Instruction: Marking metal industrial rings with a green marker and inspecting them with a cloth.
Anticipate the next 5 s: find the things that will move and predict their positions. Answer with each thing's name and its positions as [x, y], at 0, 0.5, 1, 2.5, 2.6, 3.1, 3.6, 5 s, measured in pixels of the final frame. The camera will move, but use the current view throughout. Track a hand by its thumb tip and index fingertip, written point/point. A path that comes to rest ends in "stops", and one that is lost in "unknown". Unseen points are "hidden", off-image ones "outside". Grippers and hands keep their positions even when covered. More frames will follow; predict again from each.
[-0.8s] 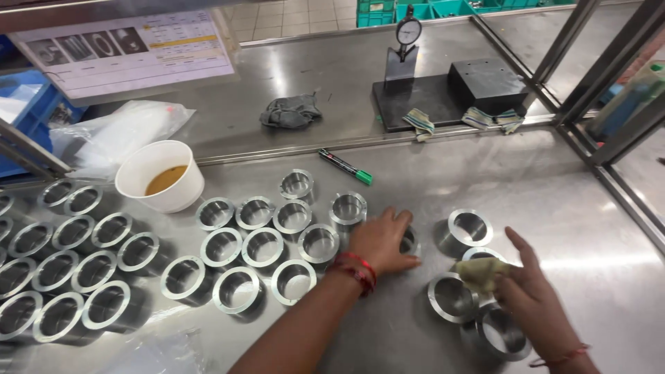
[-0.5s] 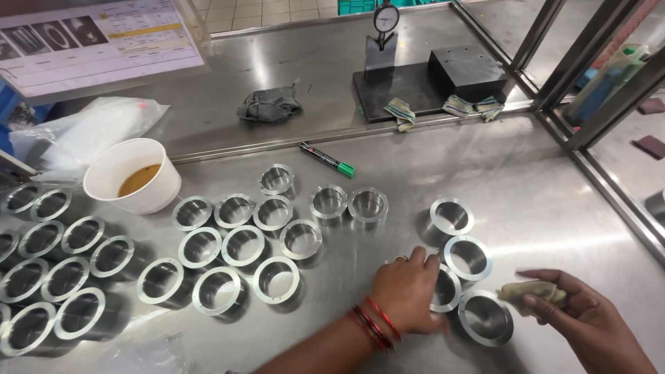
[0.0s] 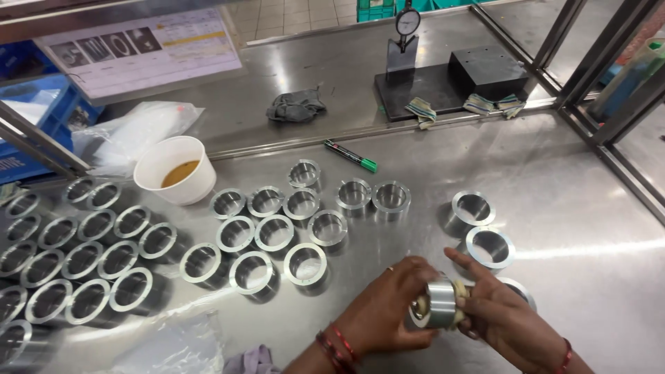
yellowish wiping cloth: [460, 304] [536, 281] [541, 278] [539, 267] [527, 253] [486, 278] [535, 278] [500, 259]
flanged steel ring: [436, 304] [367, 273] [340, 273] stops
flanged steel ring: [487, 249] [487, 249] [462, 253] [362, 235] stops
flanged steel ring: [470, 212] [470, 212] [470, 212] [473, 216] [475, 236] [461, 274] [419, 281] hidden
flanged steel ring: [515, 294] [515, 294] [515, 294] [515, 294] [515, 294] [515, 294] [515, 294] [450, 248]
left hand: [445, 325]/[427, 269] [399, 284]/[399, 247] [473, 279]/[456, 235] [486, 236]/[470, 201] [495, 227]/[466, 223] [473, 297]/[453, 246] [422, 309]/[425, 267] [471, 277]/[462, 234]
right hand: [456, 294]/[449, 260] [555, 287]/[547, 250] [552, 278]/[545, 261] [555, 272]/[550, 256] [544, 271]/[547, 243] [487, 276]/[478, 238] [559, 283]/[563, 243] [508, 271]/[509, 228]

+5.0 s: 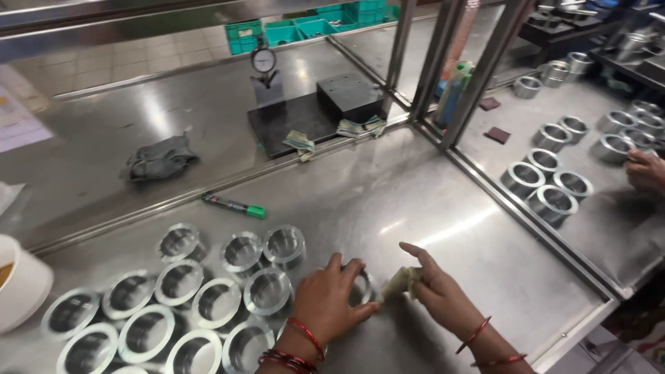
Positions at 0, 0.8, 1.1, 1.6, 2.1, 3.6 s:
yellowish wiping cloth: [400, 283] [301, 225] [268, 205] [268, 205] [268, 205] hidden
green marker with black barrel: [233, 205] [233, 205] [223, 204] [293, 344] [296, 234] [219, 220]
green marker cap: [256, 212] [256, 212] [266, 262] outside outside hidden
flanged steel ring: [354, 288] [300, 292] [300, 292] [300, 292] [300, 292] hidden
left hand: [380, 310]/[364, 267] outside outside outside outside outside
right hand: [410, 289]/[402, 247] [268, 193]/[257, 191] [231, 213]/[236, 200] [284, 361]/[285, 358] [283, 255]/[288, 247] [226, 310]/[223, 306]

